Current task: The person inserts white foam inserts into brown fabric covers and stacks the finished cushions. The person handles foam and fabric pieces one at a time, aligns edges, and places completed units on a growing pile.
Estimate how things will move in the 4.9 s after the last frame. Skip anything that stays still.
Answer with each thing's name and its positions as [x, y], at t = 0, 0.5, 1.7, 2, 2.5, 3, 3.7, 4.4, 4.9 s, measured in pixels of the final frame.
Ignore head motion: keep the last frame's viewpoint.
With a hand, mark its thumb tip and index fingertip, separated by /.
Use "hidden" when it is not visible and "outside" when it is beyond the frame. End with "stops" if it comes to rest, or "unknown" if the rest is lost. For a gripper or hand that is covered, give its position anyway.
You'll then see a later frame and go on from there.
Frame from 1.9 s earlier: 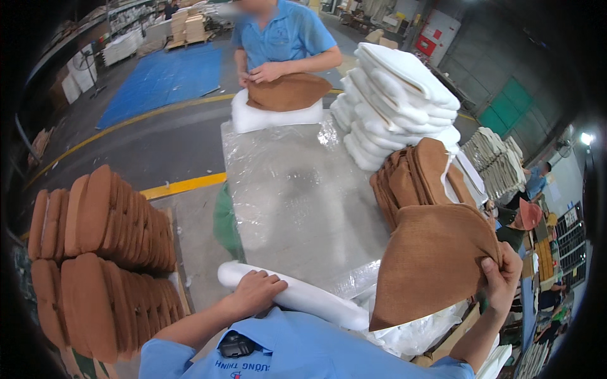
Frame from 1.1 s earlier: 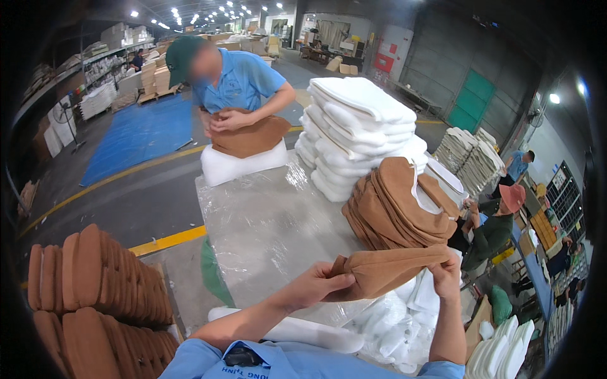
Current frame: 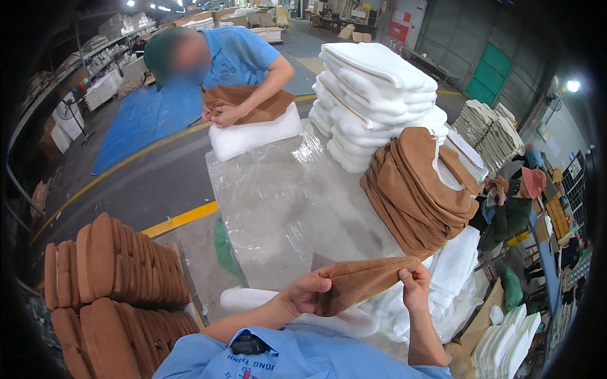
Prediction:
brown fabric cushion cover: [360, 282] [372, 292] [312, 302] [308, 295] [278, 288] [273, 286] [275, 302] [273, 303] [268, 319]
white foam insert: [300, 316] [300, 316] [300, 316] [300, 316] [300, 316] [255, 323] [319, 299] [314, 300] [316, 307]
left hand: [328, 285]/[359, 273] [330, 282]/[361, 281] [252, 285]/[259, 280] [249, 294]/[259, 287] [229, 299]/[241, 294] [235, 293]/[240, 295] [241, 304]/[240, 290] stops
right hand: [402, 270]/[400, 263] [416, 284]/[415, 280] [280, 287]/[284, 296] [260, 285]/[263, 293] [227, 284]/[232, 289] [229, 281]/[232, 287] [266, 287]/[266, 290] [346, 318]/[349, 310] [325, 362]/[327, 361]

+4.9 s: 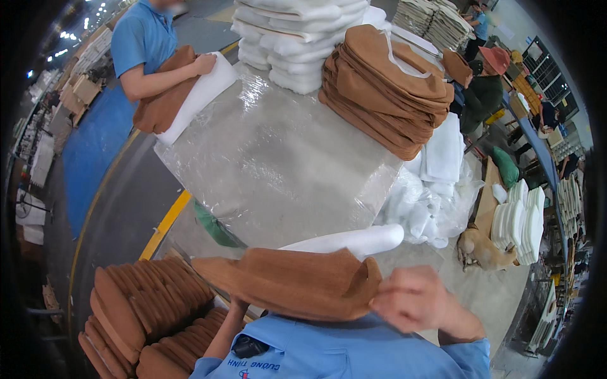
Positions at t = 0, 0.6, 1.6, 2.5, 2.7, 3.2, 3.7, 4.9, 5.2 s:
brown fabric cushion cover: [292, 281] [296, 262] [319, 270] [340, 280] [341, 282] [342, 274] [336, 271] [332, 272] [325, 272]
white foam insert: [332, 244] [384, 235] [381, 242] stops
left hand: [255, 275]/[251, 265] [257, 276]/[255, 264] [252, 206]/[260, 193] [350, 291]/[373, 262] [352, 294]/[375, 264] [386, 258]/[397, 251] [383, 268]/[390, 259] [368, 277]/[361, 275] [362, 280]/[357, 277]
right hand: [376, 307]/[377, 306] [382, 276]/[386, 278] [385, 267]/[390, 262] [359, 262]/[344, 261] [355, 261]/[335, 256] [373, 267]/[364, 263] [374, 268]/[364, 261] [364, 285]/[364, 267] [345, 285]/[347, 279]

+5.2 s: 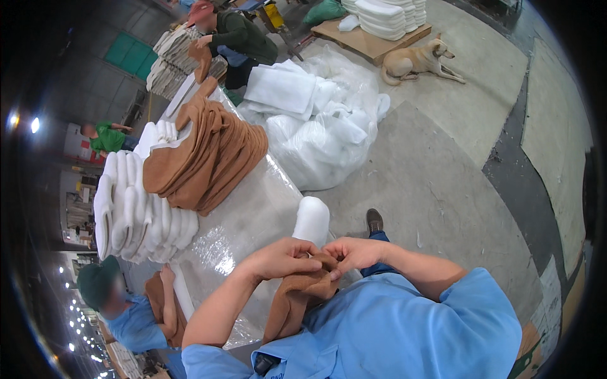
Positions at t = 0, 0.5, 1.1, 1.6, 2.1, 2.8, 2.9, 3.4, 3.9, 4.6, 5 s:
brown fabric cushion cover: [298, 298] [299, 299] [298, 296] [296, 295] [297, 294] [293, 295] [294, 295] [292, 286] [288, 273] [289, 250] [300, 250]
white foam insert: [311, 223] [311, 223] [311, 223] [311, 223] [311, 223] [311, 223] [311, 223] [310, 217] [302, 208] [313, 204] [320, 207]
left hand: [320, 267]/[321, 267] [323, 267]/[323, 263] [321, 264]/[316, 259] [320, 262]/[316, 256] [333, 252]/[324, 255] [321, 263]/[309, 262] [322, 260]/[310, 260] [313, 242]/[303, 238] [308, 221]/[303, 215] [308, 203]/[308, 208] [316, 205]/[320, 216]
right hand: [329, 279]/[327, 272] [336, 279]/[328, 275] [343, 267]/[320, 264] [326, 266]/[331, 262] [323, 257]/[327, 254] [325, 261]/[326, 259] [325, 260]/[326, 258] [321, 249]/[321, 242] [315, 232]/[312, 229] [316, 206]/[314, 208] [323, 208]/[324, 214]

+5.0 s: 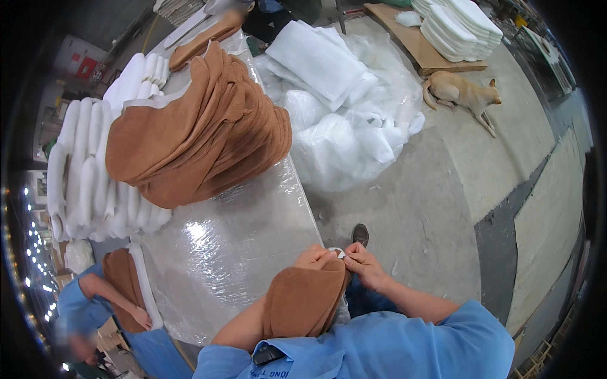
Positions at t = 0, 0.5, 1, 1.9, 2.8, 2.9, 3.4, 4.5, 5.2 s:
brown fabric cushion cover: [303, 299] [321, 304] [345, 302] [336, 314] [338, 300] [312, 329] [267, 313] [300, 312] [303, 307]
white foam insert: [338, 255] [345, 254] [345, 255] [344, 257] [339, 292] [313, 322] [260, 302] [318, 296] [318, 290]
left hand: [335, 254]/[333, 263] [346, 255]/[345, 264] [359, 247]/[357, 255] [313, 273]/[310, 275] [281, 344]/[284, 344] [311, 354]/[311, 350] [274, 332]/[266, 316] [307, 299]/[310, 291] [295, 307]/[297, 300]
right hand: [342, 258]/[339, 263] [357, 257]/[346, 263] [361, 242]/[346, 252] [353, 255]/[339, 257] [375, 229]/[374, 210] [336, 313]/[305, 290] [293, 318]/[277, 304] [305, 348]/[306, 335] [328, 278]/[326, 275]

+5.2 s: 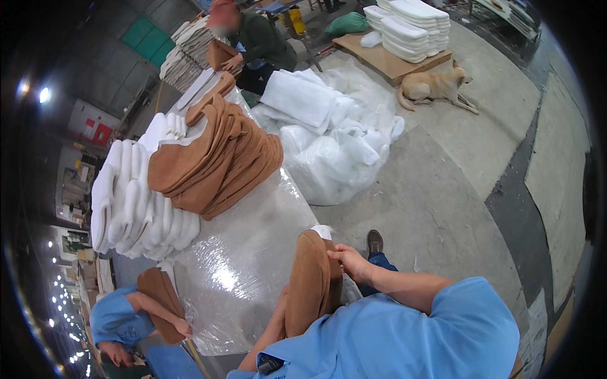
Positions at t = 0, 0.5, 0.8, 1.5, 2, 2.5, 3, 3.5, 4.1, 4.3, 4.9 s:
brown fabric cushion cover: [311, 284] [324, 284] [335, 285] [355, 277] [354, 281] [349, 276] [349, 283] [331, 291] [351, 292] [351, 287] [365, 285]
white foam insert: [324, 270] [331, 272] [334, 270] [348, 262] [349, 264] [339, 269] [339, 278] [319, 287] [336, 289] [340, 285] [351, 284]
left hand: [304, 286]/[307, 282] [309, 262]/[314, 261] [318, 262]/[326, 263] [322, 243]/[326, 251] [322, 238]/[323, 246] [325, 239]/[323, 246] [331, 244]/[327, 250] [311, 251]/[308, 257] [336, 251]/[336, 254] [339, 243]/[341, 248] [343, 240]/[344, 247]
right hand: [326, 250]/[327, 251] [342, 233]/[334, 243] [344, 226]/[334, 238] [360, 244]/[354, 254] [357, 254]/[354, 262] [337, 219]/[338, 221] [335, 230]/[335, 231] [319, 238]/[318, 236] [345, 240]/[349, 242] [345, 235]/[349, 234] [352, 237]/[357, 240]

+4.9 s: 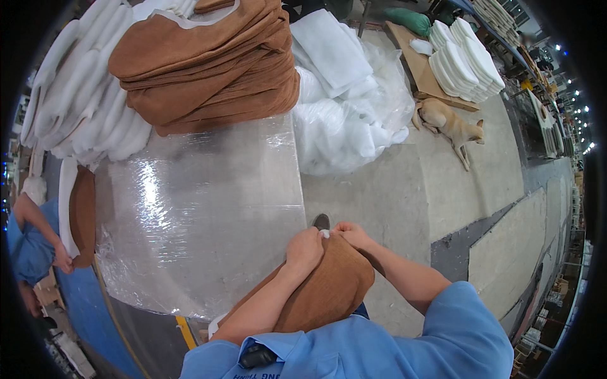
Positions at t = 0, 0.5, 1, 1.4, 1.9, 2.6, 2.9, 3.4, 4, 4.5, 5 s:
brown fabric cushion cover: [322, 289] [329, 284] [332, 281] [327, 287] [293, 275] [271, 275] [290, 282] [307, 290] [293, 294] [302, 296] [270, 304]
white foam insert: [308, 282] [315, 276] [318, 276] [317, 280] [296, 267] [278, 267] [292, 274] [303, 279] [286, 289] [294, 291] [250, 295]
left hand: [321, 233]/[316, 239] [343, 228]/[335, 233] [340, 226]/[332, 234] [336, 230]/[330, 237] [299, 236]/[297, 244] [279, 247]/[283, 254] [284, 242]/[285, 249] [297, 239]/[293, 249] [275, 259]/[276, 263] [219, 317]/[219, 311] [224, 347]/[200, 320]
right hand: [327, 230]/[330, 236] [352, 225]/[350, 230] [343, 227]/[344, 235] [339, 232]/[338, 239] [336, 245]/[321, 248] [323, 244]/[308, 246] [329, 241]/[310, 250] [312, 270]/[299, 283] [331, 259]/[316, 269] [350, 237]/[335, 248] [347, 223]/[333, 207]

